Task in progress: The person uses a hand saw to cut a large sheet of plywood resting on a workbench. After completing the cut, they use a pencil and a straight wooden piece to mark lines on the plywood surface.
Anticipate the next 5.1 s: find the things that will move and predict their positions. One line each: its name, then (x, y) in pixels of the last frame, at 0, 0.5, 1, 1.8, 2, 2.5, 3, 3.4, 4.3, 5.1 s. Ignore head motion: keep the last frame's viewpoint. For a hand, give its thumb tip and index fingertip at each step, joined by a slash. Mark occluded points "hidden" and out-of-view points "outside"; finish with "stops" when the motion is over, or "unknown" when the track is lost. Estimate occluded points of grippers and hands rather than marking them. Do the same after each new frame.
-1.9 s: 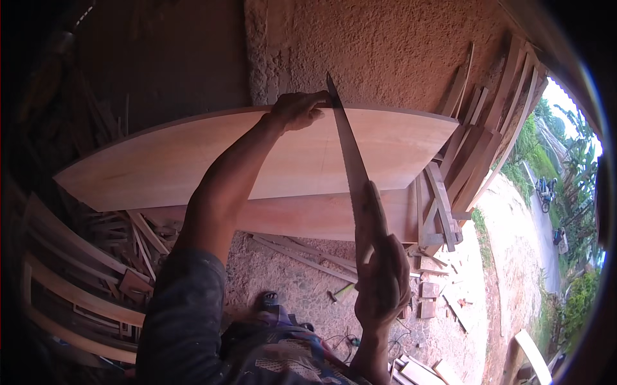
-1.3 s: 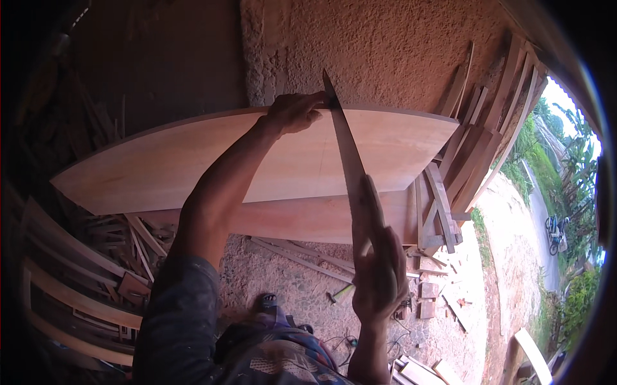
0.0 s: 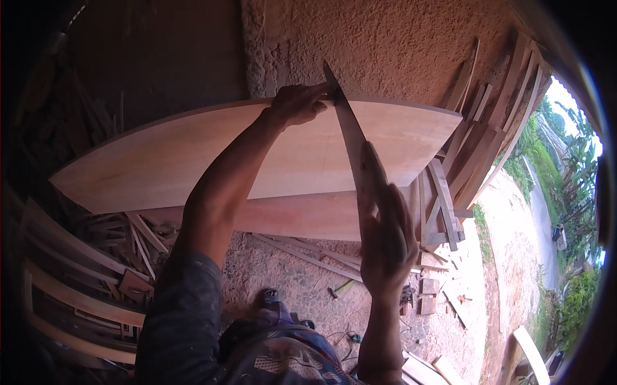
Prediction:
hand saw with wooden handle: (362, 162) (356, 127) (364, 165) (378, 181) (365, 184) (352, 186) (354, 202) (362, 217) (351, 197) (357, 219)
left hand: (326, 110)/(328, 95) (324, 107)/(329, 93) (327, 106)/(332, 92) (316, 108)/(316, 93) (314, 104)/(316, 93) (316, 106)/(319, 97) (316, 106)/(321, 98) (320, 103)/(326, 93) (314, 102)/(318, 92) (322, 100)/(324, 89)
right hand: (371, 217)/(389, 189) (363, 162)/(376, 136) (379, 225)/(395, 198) (390, 275)/(406, 247) (379, 273)/(395, 240) (353, 273)/(378, 247) (350, 286)/(375, 261) (361, 291)/(385, 266) (343, 274)/(375, 245) (352, 298)/(383, 271)

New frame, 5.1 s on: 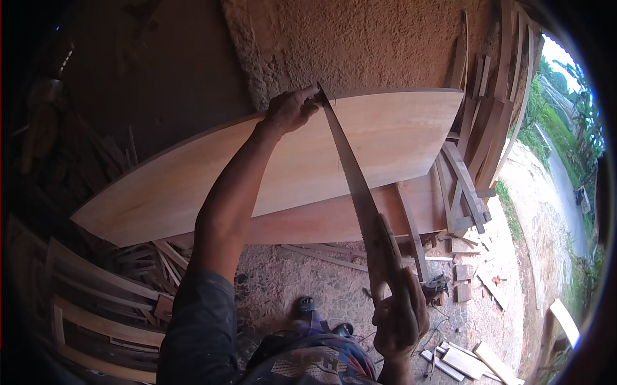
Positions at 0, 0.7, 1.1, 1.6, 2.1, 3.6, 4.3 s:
hand saw with wooden handle: (368, 217) (335, 155) (330, 135) (353, 183) (343, 148) (253, 160) (205, 211)
left hand: (317, 108)/(317, 97) (303, 114)/(304, 106) (310, 118)/(309, 108) (318, 116)/(315, 109) (315, 109)/(303, 100) (207, 137)/(192, 134) (221, 141)/(223, 128)
right hand: (375, 294)/(400, 263) (338, 200)/(351, 167) (338, 174)/(347, 140) (373, 233)/(381, 196) (366, 189)/(374, 156) (244, 263)/(280, 239) (220, 292)/(223, 270)

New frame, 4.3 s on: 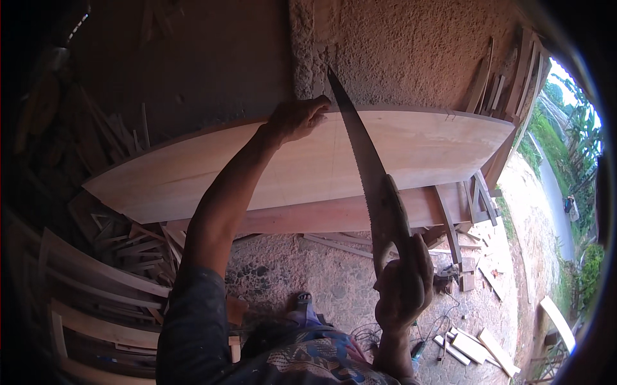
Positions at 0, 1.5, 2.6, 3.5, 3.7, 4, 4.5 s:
hand saw with wooden handle: (376, 188) (380, 212) (374, 233) (375, 219) (348, 141) (357, 168) (354, 154)
left hand: (324, 120)/(326, 107) (331, 130)/(340, 116) (328, 134)/(319, 113) (328, 131)/(319, 112) (321, 133)/(311, 116) (327, 133)/(317, 115) (321, 134)/(310, 117)
right hand: (390, 269)/(406, 245) (389, 283)/(412, 259) (379, 295)/(397, 272) (379, 302)/(400, 279) (361, 182)/(369, 159) (365, 221)/(378, 196) (371, 194)/(380, 170)

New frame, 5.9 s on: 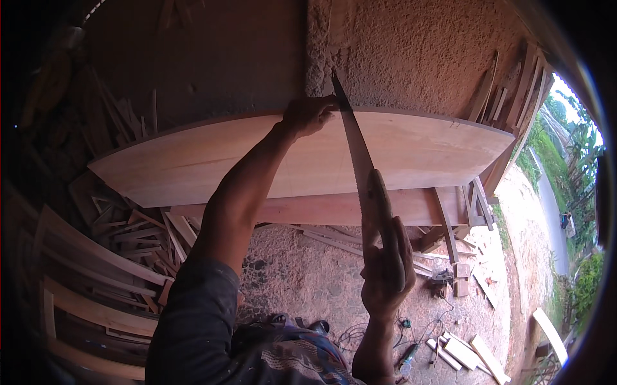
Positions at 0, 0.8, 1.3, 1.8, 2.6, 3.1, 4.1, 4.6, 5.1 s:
hand saw with wooden handle: (366, 181) (375, 214) (372, 210) (368, 194) (366, 212) (361, 173) (421, 142) (411, 173) (448, 238)
left hand: (334, 116)/(339, 106) (336, 116)/(341, 106) (338, 114)/(342, 103) (340, 117)/(343, 107) (345, 109)/(346, 100) (338, 115)/(339, 105) (343, 115)/(336, 95) (243, 120)/(232, 114) (170, 140)/(161, 129)
right hand: (370, 247)/(389, 223) (378, 285)/(398, 257) (370, 280)/(392, 257) (367, 258)/(386, 234) (370, 280)/(380, 253) (370, 229)/(384, 201) (395, 247)/(407, 233) (346, 332)/(343, 321) (364, 353)/(360, 344)

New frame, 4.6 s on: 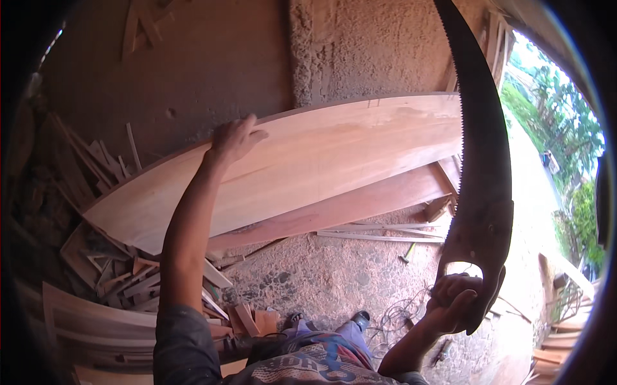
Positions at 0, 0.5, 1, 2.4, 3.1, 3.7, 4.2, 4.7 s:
hand saw with wooden handle: (485, 164) (503, 203) (479, 200) (331, 205) (325, 204) (326, 204) (326, 204) (330, 207)
left hand: (266, 134)/(249, 128) (179, 172)/(162, 163) (184, 174)/(164, 169) (279, 128)/(280, 113) stops
right hand: (477, 291)/(462, 289) (475, 307)/(464, 304) (465, 288)/(454, 291) (348, 280)/(363, 252) (343, 280)/(364, 248) (347, 283)/(363, 251) (345, 282)/(360, 250) (353, 289)/(368, 257)

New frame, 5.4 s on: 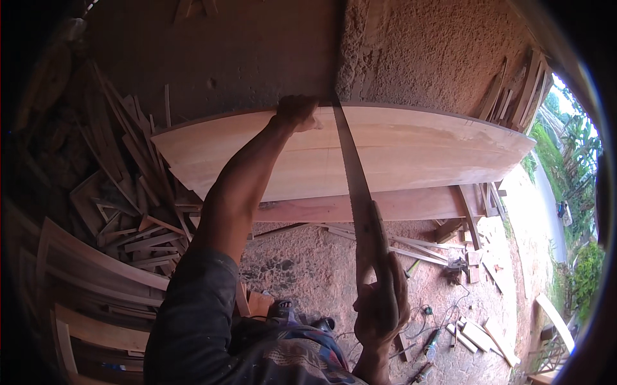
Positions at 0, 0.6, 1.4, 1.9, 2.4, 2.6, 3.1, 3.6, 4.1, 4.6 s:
hand saw with wooden handle: (362, 204) (347, 128) (347, 136) (342, 132) (357, 175) (351, 130) (349, 122) (377, 176) (350, 185) (342, 186)
left hand: (319, 127)/(310, 110) (320, 131)/(312, 112) (320, 130)/(314, 111) (316, 130)/(311, 111) (317, 129)/(310, 111) (323, 130)/(318, 111) (322, 127)/(315, 109) (319, 117)/(310, 107) (318, 105)/(306, 107) (316, 106)/(306, 104)
right hand: (364, 274)/(388, 248) (345, 170)/(358, 142) (351, 167)/(364, 143) (346, 164)/(357, 139) (374, 227)/(384, 191) (353, 161)/(363, 130) (366, 149)/(376, 119) (380, 275)/(401, 247) (354, 255)/(374, 230) (344, 258)/(370, 229)

